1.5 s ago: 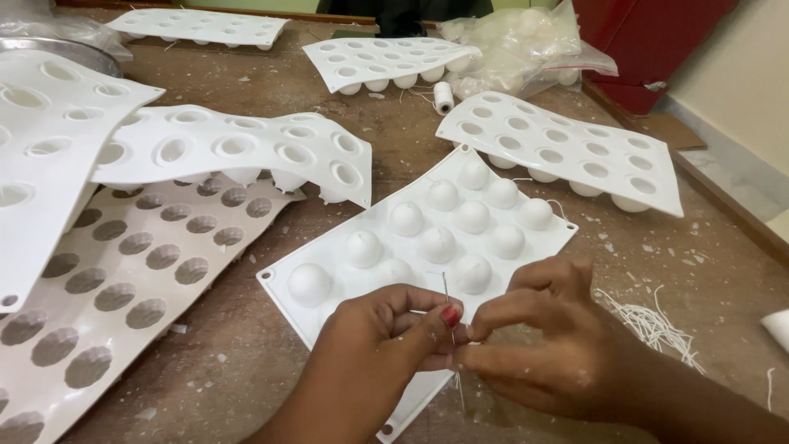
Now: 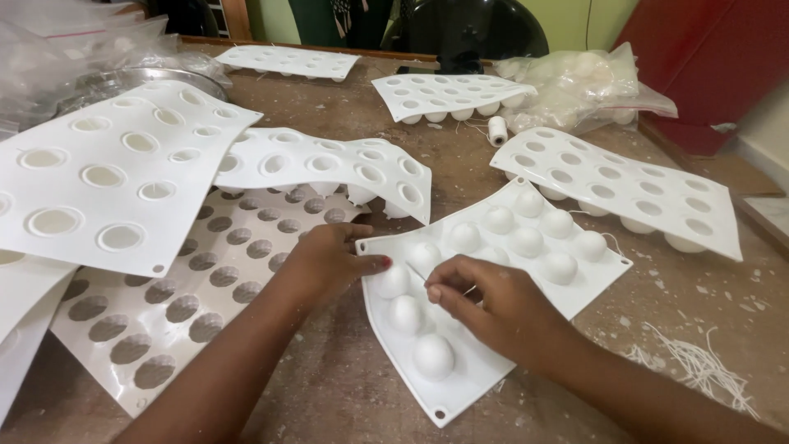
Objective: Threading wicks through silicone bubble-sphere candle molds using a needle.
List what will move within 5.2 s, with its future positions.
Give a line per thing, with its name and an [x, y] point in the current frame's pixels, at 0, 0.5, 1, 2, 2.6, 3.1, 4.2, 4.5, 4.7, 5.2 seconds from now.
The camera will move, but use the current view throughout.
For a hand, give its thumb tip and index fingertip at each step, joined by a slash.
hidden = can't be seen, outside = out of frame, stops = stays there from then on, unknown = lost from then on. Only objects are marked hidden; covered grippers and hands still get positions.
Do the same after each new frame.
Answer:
white silicone sphere mold: [481, 284] [482, 287] [485, 291] [499, 298] [503, 294] [504, 294] [503, 299] [506, 293] [508, 287] [490, 281]
long metal needle: [418, 274] [426, 278] [433, 291] [435, 289] [446, 289] [435, 247] [457, 243] [477, 219] [506, 183] [526, 182]
short white wick: hidden hidden hidden hidden [441, 345] [458, 346] hidden hidden hidden hidden
left hand: [390, 260]/[360, 227] [395, 255]/[401, 237] [399, 252]/[404, 236] [409, 293]/[437, 252] [436, 282]/[452, 268] [436, 281]/[455, 260] [438, 317]/[476, 294] [446, 323]/[482, 296] [449, 330]/[481, 303] [408, 266]/[390, 204]
right hand: [429, 296]/[429, 288] [440, 297]/[444, 298] [446, 310]/[453, 311] [445, 300]/[441, 300] [463, 305]/[474, 317] [454, 317]/[461, 320] [457, 233]/[462, 236] [486, 186]/[485, 192] [534, 138]/[528, 141] [555, 141]/[543, 151]

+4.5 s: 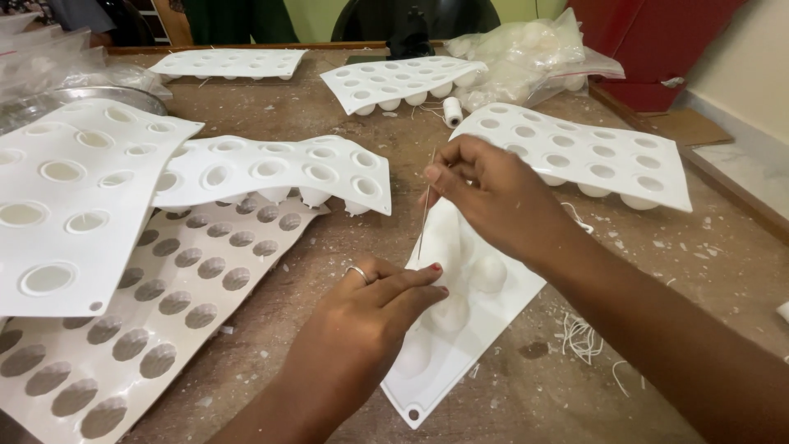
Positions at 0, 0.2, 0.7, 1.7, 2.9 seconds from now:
white silicone sphere mold: [469, 277] [470, 271] [454, 266] [423, 276] [423, 276]
long metal needle: [427, 207] [450, 166] [470, 163] [443, 334] [389, 332]
left hand: [404, 320]/[436, 287] [409, 327]/[437, 294] [362, 266]/[337, 202] [434, 325]/[434, 310] [383, 347]/[388, 329]
right hand: [430, 172]/[432, 178] [470, 116]/[467, 120] [492, 117]/[484, 128] [596, 203]/[573, 193] [724, 306]/[691, 292]

